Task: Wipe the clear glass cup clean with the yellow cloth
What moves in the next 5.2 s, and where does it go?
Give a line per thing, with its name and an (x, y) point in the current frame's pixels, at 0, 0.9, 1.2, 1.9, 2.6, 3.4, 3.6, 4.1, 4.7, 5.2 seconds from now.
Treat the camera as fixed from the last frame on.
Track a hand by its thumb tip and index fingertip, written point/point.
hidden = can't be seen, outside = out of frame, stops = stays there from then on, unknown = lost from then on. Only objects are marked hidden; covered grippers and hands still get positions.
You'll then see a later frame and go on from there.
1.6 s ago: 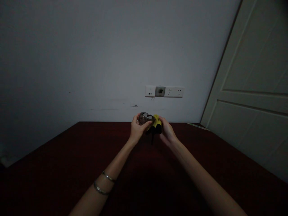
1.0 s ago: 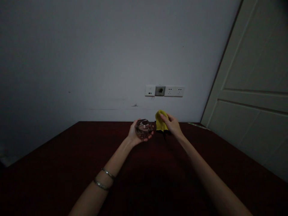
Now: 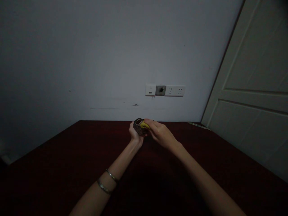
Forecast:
clear faceted glass cup: (140, 127) (149, 132) (146, 134) (146, 132) (143, 128) (140, 126) (141, 126) (143, 126) (148, 126) (153, 131)
yellow cloth with black backing: (145, 125) (151, 122) (144, 127) (158, 126) (152, 126) (138, 149) (141, 151) (145, 151) stops
left hand: (135, 122)/(142, 122) (144, 122)/(153, 127) (142, 123)/(148, 127) (146, 123)/(156, 130) (140, 123)/(147, 123) (135, 121)/(145, 121) (136, 121)/(147, 122) (138, 121)/(146, 119) (138, 118)/(151, 120) (147, 138)/(152, 128)
right hand: (149, 130)/(141, 122) (151, 125)/(146, 119) (147, 130)/(138, 124) (160, 127)/(152, 121) (155, 132)/(146, 125) (139, 152)/(134, 150) (137, 154)/(134, 150) (147, 132)/(148, 118) (150, 130)/(150, 120) (156, 140)/(156, 122)

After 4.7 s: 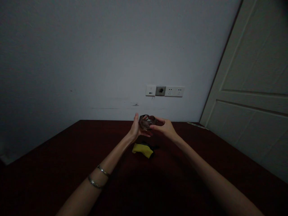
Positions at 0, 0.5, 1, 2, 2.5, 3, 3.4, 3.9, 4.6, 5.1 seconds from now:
clear faceted glass cup: (148, 122) (151, 126) (184, 134) (195, 153) (193, 153) stops
left hand: (138, 115)/(150, 117) (147, 133)/(152, 124) (191, 143)/(188, 131) (206, 163)/(193, 147) (204, 164)/(192, 149) (204, 164)/(192, 149) (204, 165)/(191, 149) (202, 167)/(185, 146) (137, 133)/(138, 132) (135, 142)/(132, 139)
right hand: (150, 126)/(150, 117) (156, 135)/(155, 119) (197, 146)/(187, 128) (208, 163)/(196, 146) (207, 164)/(195, 146) (207, 164)/(195, 147) (206, 164)/(194, 147) (209, 161)/(198, 143) (162, 131)/(157, 126) (155, 142)/(155, 138)

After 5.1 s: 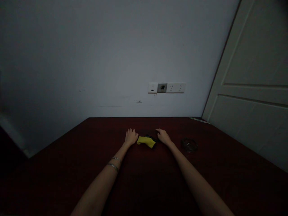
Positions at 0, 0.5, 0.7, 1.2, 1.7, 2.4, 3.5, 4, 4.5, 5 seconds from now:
clear faceted glass cup: (189, 145) (189, 145) (189, 145) (189, 145) (192, 143) (191, 142) (115, 136) (114, 139) stops
left hand: (137, 133)/(135, 131) (137, 133)/(135, 131) (137, 134)/(135, 131) (155, 127)/(152, 123) (197, 153)/(190, 140) (194, 150)/(190, 139) (108, 144)/(112, 133) (107, 147)/(110, 136) stops

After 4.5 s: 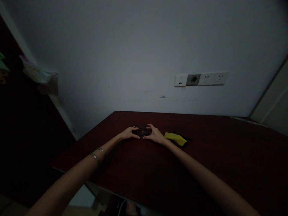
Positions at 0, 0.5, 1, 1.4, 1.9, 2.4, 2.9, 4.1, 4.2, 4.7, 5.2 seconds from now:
yellow cloth with black backing: (176, 139) (176, 139) (176, 139) (176, 139) (168, 137) (173, 138) (177, 135) (149, 150) (149, 150) (151, 149) (153, 150)
left hand: (140, 139)/(140, 129) (140, 139)/(140, 129) (140, 139)/(141, 129) (139, 139)/(140, 130) (149, 128)/(153, 121) (174, 142)/(178, 138) (179, 133)/(177, 131) (138, 155)/(139, 145) (136, 156)/(139, 145) (133, 155)/(137, 145) (129, 157)/(140, 150)
right hand: (144, 138)/(146, 124) (144, 138)/(147, 125) (144, 138)/(147, 125) (144, 139)/(147, 124) (172, 136)/(167, 129) (189, 148)/(180, 138) (195, 128)/(188, 126) (169, 154)/(162, 146) (169, 159)/(161, 152) (168, 144)/(162, 142) (173, 147)/(166, 149)

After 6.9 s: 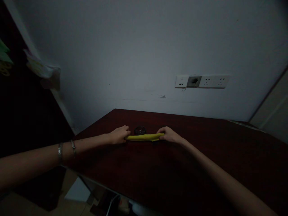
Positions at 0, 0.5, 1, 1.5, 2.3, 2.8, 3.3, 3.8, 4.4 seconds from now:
clear faceted glass cup: (140, 131) (140, 131) (140, 131) (140, 129) (143, 129) (167, 128) (181, 133) (181, 135) (181, 136)
yellow cloth with black backing: (144, 137) (143, 134) (140, 134) (140, 134) (143, 134) (167, 133) (182, 140) (182, 142) (182, 143)
left hand: (125, 140)/(128, 137) (130, 130)/(132, 130) (131, 131)/(131, 123) (131, 124)/(133, 128) (136, 122)/(140, 123) (160, 120)/(163, 120) (175, 125)/(178, 126) (176, 126)/(179, 128) (176, 127)/(179, 129)
right hand: (160, 138)/(156, 136) (154, 130)/(151, 127) (151, 127)/(147, 123) (148, 122)/(148, 121) (149, 121)/(144, 122) (175, 121)/(169, 122) (191, 127)/(182, 128) (190, 129)/(182, 128) (189, 130)/(183, 128)

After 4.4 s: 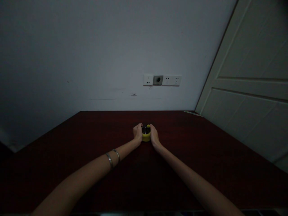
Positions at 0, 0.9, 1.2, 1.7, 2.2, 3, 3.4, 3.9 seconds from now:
clear faceted glass cup: (146, 131) (145, 130) (145, 130) (145, 130) (145, 130) (145, 130) (145, 130) (146, 122)
yellow cloth with black backing: (146, 137) (144, 136) (146, 130) (156, 107) (155, 111) (161, 117) (161, 117) (161, 112)
left hand: (141, 124)/(144, 125) (129, 114)/(133, 114) (136, 103)/(138, 102) (158, 108)/(157, 102) (155, 108)/(155, 105) (145, 138)/(145, 124) (147, 138)/(145, 124) (149, 128)/(147, 119)
right hand: (151, 125)/(148, 124) (152, 136)/(149, 135) (148, 127)/(149, 127) (156, 100)/(157, 101) (152, 112)/(149, 103) (158, 116)/(158, 113) (158, 116)/(158, 113) (160, 112)/(161, 108)

